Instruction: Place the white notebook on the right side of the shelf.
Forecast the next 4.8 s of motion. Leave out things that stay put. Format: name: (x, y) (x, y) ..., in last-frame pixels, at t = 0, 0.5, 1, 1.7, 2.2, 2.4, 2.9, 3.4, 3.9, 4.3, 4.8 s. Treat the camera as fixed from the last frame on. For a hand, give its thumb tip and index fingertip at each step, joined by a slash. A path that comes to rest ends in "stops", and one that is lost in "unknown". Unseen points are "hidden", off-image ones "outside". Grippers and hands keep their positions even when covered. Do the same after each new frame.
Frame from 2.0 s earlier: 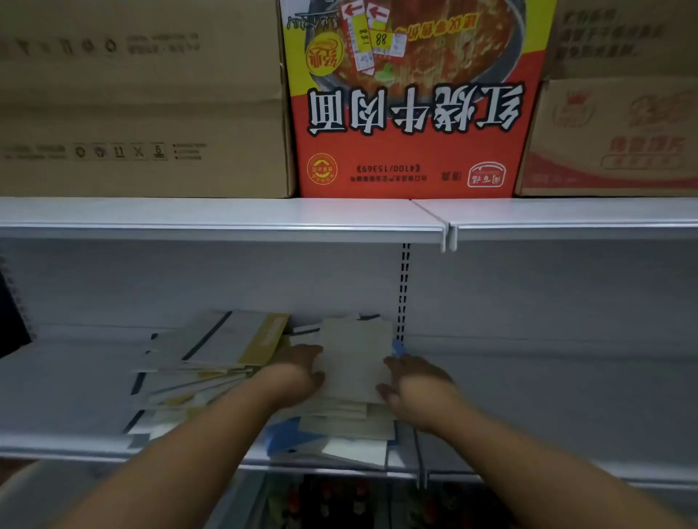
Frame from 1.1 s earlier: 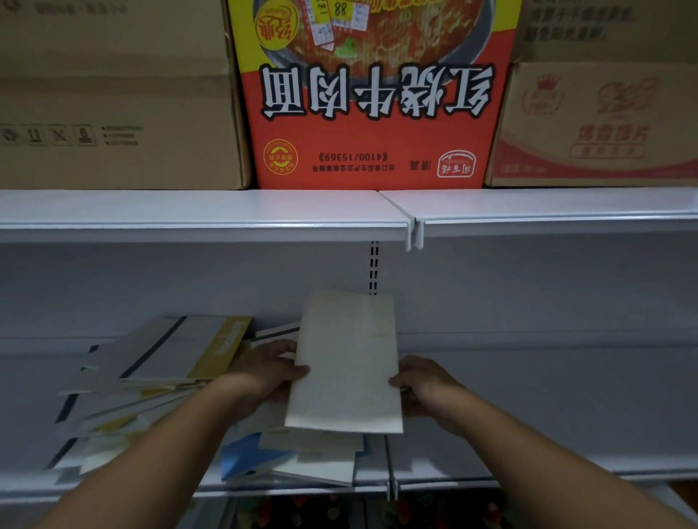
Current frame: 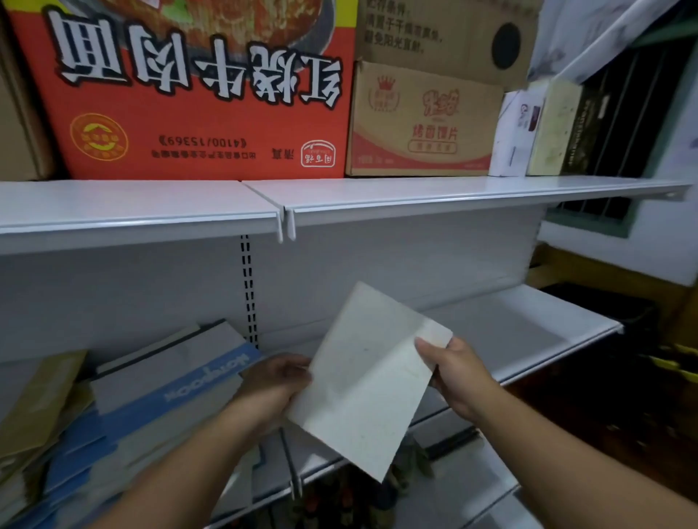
white notebook: (369, 376) (389, 371) (436, 346) (412, 352) (416, 348) (421, 345) (431, 340) (456, 335) (418, 347) stops
left hand: (310, 376)/(313, 368) (368, 383)/(383, 385) (426, 377)/(433, 350) (381, 354)/(367, 335) (413, 391)/(386, 367) (422, 388)/(391, 363) (434, 373)/(405, 350) (460, 364)/(434, 346) (421, 383)/(397, 365) (421, 377)/(394, 353) (335, 370)/(305, 341)
right hand: (413, 341)/(405, 330) (440, 392)/(416, 382) (482, 348)/(478, 365) (452, 357)/(438, 338) (450, 357)/(435, 345) (454, 352)/(441, 341) (459, 347)/(450, 345) (485, 339)/(472, 333) (446, 353)/(440, 353) (442, 355)/(433, 345) (376, 362)/(360, 329)

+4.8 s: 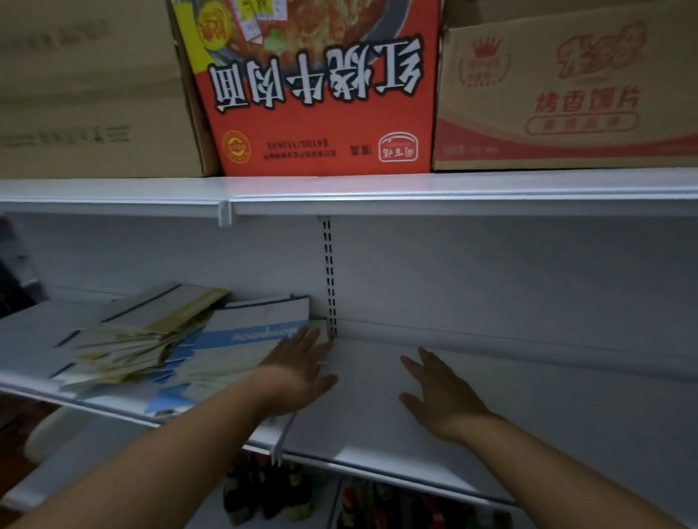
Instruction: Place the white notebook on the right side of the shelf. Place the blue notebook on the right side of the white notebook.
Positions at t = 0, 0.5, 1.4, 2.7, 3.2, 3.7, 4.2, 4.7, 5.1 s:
blue and white notebook: (256, 324) (256, 324) (329, 373) (606, 423) (625, 427) (634, 428) (624, 433) (614, 432) (634, 430)
left hand: (338, 372)/(333, 334) (231, 343)/(242, 316) (290, 341)/(300, 332) (575, 492)/(576, 436) (602, 479)/(589, 421) (630, 479)/(607, 440) (632, 484)/(605, 443) (580, 429)/(554, 387) (447, 411)/(433, 358)
right hand: (397, 386)/(401, 346) (283, 320)/(293, 341) (369, 326)/(363, 322) (662, 446)/(647, 417) (679, 442)/(661, 420) (677, 430)/(662, 413) (667, 444)/(644, 429) (663, 446)/(644, 427) (504, 439)/(481, 383)

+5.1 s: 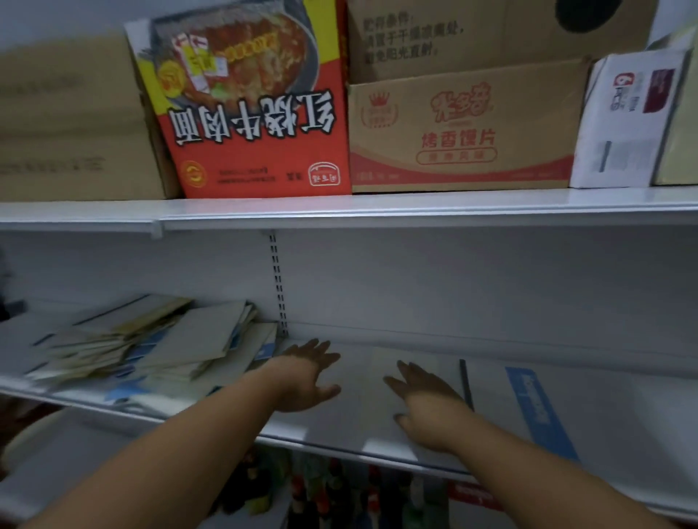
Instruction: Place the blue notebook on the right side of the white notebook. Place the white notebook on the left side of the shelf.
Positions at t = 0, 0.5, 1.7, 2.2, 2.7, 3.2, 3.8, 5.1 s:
white notebook: (199, 334) (199, 334) (221, 342) (245, 343) (268, 394) (341, 406) (410, 367) (395, 384)
left hand: (343, 385)/(342, 345) (172, 398)/(184, 363) (179, 345)/(180, 338) (200, 335)/(206, 339) (219, 347)/(230, 354) (307, 351)/(320, 354) (380, 379)/(386, 381) (311, 361)/(313, 336)
right hand: (393, 408)/(382, 366) (227, 427)/(236, 385) (228, 347)/(240, 339) (264, 353)/(264, 333) (296, 380)/(288, 358) (384, 371)/(385, 360) (457, 377)/(450, 373) (359, 368)/(364, 345)

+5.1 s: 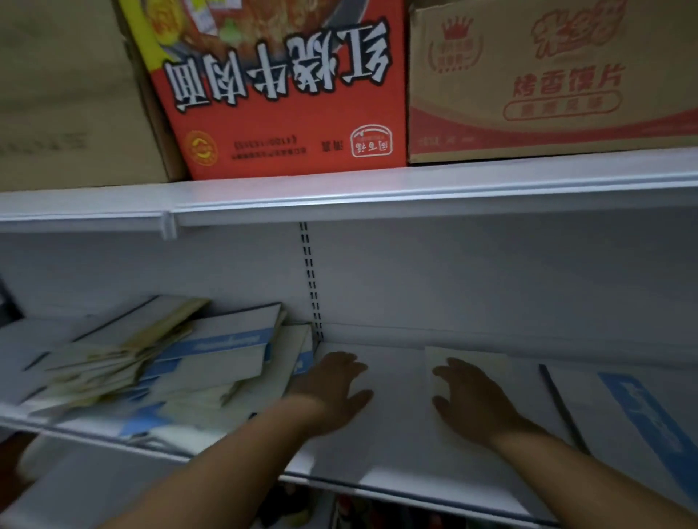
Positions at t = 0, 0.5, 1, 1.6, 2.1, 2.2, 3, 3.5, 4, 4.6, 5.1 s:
blue and white notebook: (224, 333) (224, 333) (233, 335) (362, 378) (555, 437) (583, 432) (607, 435) (613, 419) stops
white notebook: hidden hidden hidden (236, 341) (236, 341) (236, 341) (236, 341) (236, 341) (236, 341) (271, 364) (409, 383)
left hand: (373, 383)/(368, 349) (213, 375)/(216, 348) (210, 364)/(219, 338) (297, 353)/(312, 354) (523, 448)/(525, 431) (559, 443)/(561, 434) (619, 486)/(585, 423) (529, 406)/(505, 360) (230, 371)/(229, 345) (203, 381)/(203, 349) (354, 410)/(360, 386)
right hand: (430, 388)/(429, 355) (264, 353)/(265, 365) (271, 346)/(265, 357) (410, 333)/(399, 335) (640, 388)/(635, 397) (665, 416)/(654, 411) (694, 455)/(670, 442) (577, 397)/(567, 357) (286, 371)/(291, 362) (274, 386)/(276, 372) (439, 416)/(438, 393)

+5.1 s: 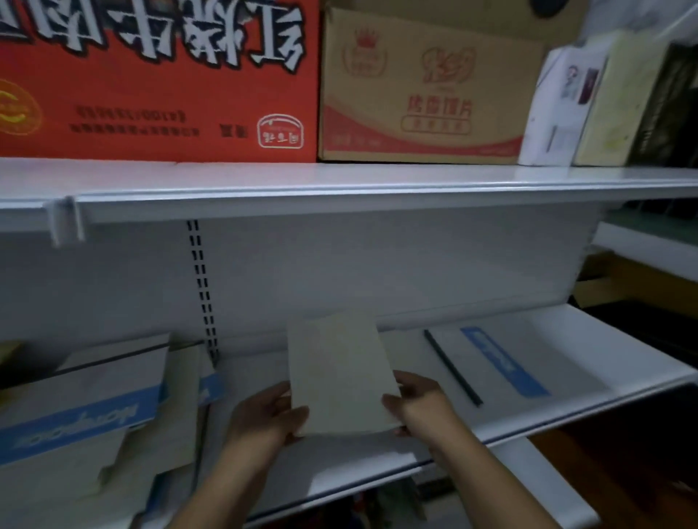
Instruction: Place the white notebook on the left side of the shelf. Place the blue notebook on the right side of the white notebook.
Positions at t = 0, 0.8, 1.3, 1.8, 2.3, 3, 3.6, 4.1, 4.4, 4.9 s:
white notebook: (342, 374) (392, 375) (394, 367) stops
blue and white notebook: (82, 406) (82, 406) (82, 406) (129, 399) (294, 409) (476, 362) stops
white notebook: hidden hidden hidden hidden (83, 408) (83, 408) (83, 408) (83, 408) (101, 405) (190, 409)
left hand: (302, 418)/(309, 391) (372, 387)/(367, 384) (138, 401)/(135, 406) (119, 412)/(122, 411) (251, 390)/(263, 370) (513, 396)/(471, 342) (451, 361)/(431, 331) (157, 420)/(148, 404) (142, 481)/(120, 444) (135, 407)/(119, 376)
right hand: (384, 395)/(375, 375) (426, 376)/(417, 349) (194, 406)/(204, 424) (172, 404)/(163, 403) (331, 338)/(324, 325) (525, 355)/(514, 354) (462, 357)/(457, 340) (218, 411)/(216, 407) (150, 411)/(148, 431) (242, 376)/(223, 366)

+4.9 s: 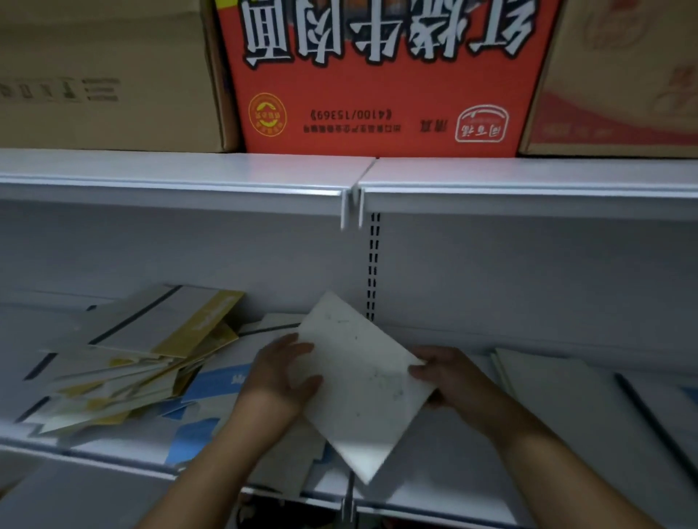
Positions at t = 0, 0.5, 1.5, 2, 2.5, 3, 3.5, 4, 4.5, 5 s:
white notebook: (354, 384) (508, 445) (573, 415) stops
blue and white notebook: (231, 365) (231, 365) (231, 365) (266, 366) (379, 384) (553, 396) (654, 446) (652, 415) stops
white notebook: hidden hidden hidden hidden (272, 356) (272, 356) (272, 356) (272, 356) (272, 356) (299, 372)
left hand: (322, 370)/(311, 340) (464, 368)/(458, 346) (528, 417)/(508, 361) (307, 383)/(296, 363) (357, 363)/(342, 326) (593, 411)/(603, 381) outside (660, 431)/(613, 376) (350, 401)/(331, 382) (334, 444)/(334, 435)
right hand: (408, 369)/(392, 354) (579, 401)/(556, 384) (574, 397)/(571, 375) (320, 383)/(326, 409) (432, 352)/(423, 339) (663, 425)/(648, 403) outside (655, 413)/(639, 371) (364, 404)/(357, 397) (342, 401)/(330, 396)

